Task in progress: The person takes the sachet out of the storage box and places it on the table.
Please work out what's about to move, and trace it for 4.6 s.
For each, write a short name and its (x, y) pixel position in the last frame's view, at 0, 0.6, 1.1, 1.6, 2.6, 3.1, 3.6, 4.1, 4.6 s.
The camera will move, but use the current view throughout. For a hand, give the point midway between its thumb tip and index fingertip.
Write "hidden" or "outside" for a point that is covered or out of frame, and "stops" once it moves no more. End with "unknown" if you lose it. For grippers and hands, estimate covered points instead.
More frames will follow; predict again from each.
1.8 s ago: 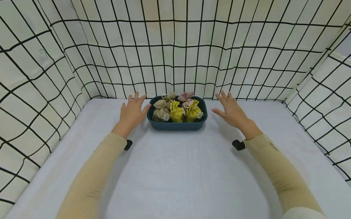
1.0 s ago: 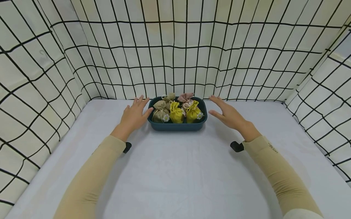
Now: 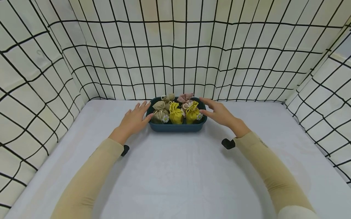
right hand: (192, 104) (188, 104) (187, 107) (188, 108) (188, 112) (185, 114) (184, 115) (184, 112) (183, 112)

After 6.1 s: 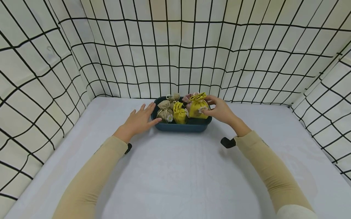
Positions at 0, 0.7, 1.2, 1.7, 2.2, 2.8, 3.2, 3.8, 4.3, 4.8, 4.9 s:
yellow sachet with white flower: (199, 107) (206, 109) (210, 110) (217, 110) (226, 110) (232, 110) (235, 111) (238, 112) (241, 111) (244, 112) (244, 112)
right hand: (195, 105) (202, 107) (206, 108) (214, 109) (223, 109) (229, 108) (232, 109) (234, 109) (237, 108) stops

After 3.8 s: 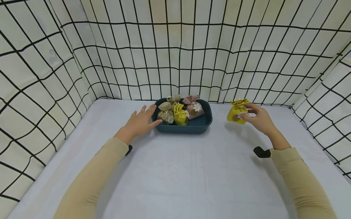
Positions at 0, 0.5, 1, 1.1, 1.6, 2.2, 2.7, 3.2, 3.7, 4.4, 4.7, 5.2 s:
yellow sachet with white flower: (238, 113) (241, 112) (244, 113) (244, 113) (245, 113) (242, 111) (240, 110) stops
right hand: (234, 110) (238, 109) (240, 110) (240, 110) (241, 109) (239, 108) (237, 107) (236, 107) (237, 108) (243, 110) (246, 110) (248, 106)

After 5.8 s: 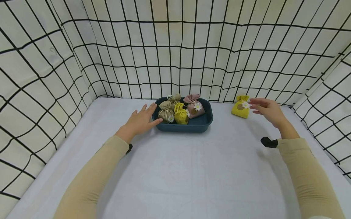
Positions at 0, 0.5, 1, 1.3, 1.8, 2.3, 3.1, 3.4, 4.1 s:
right hand: (243, 103) (235, 102) (223, 104) (216, 106) (207, 108) (198, 108) (185, 111) (183, 111) (178, 114)

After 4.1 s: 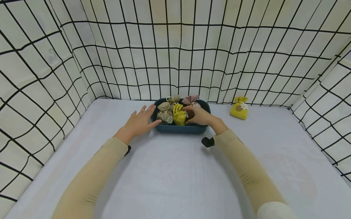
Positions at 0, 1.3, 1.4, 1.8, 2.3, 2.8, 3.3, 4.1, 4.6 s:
yellow sachet with white flower: (179, 115) (179, 116) (179, 116) (179, 116) (177, 116) (178, 116) (177, 116) (184, 110) (191, 108)
right hand: (177, 115) (177, 118) (177, 118) (176, 118) (175, 118) (175, 118) (175, 117) (181, 111) (187, 109)

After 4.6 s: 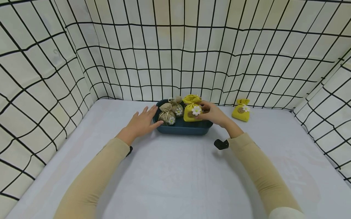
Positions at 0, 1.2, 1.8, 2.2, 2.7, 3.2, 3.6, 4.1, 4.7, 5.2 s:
yellow sachet with white flower: (192, 109) (203, 108) (212, 107) (216, 108) (225, 108) (235, 106) (242, 106) (251, 107) (260, 107) (263, 109)
right hand: (189, 110) (201, 108) (208, 108) (213, 109) (220, 109) (232, 108) (239, 108) (246, 108) (255, 109) (257, 111)

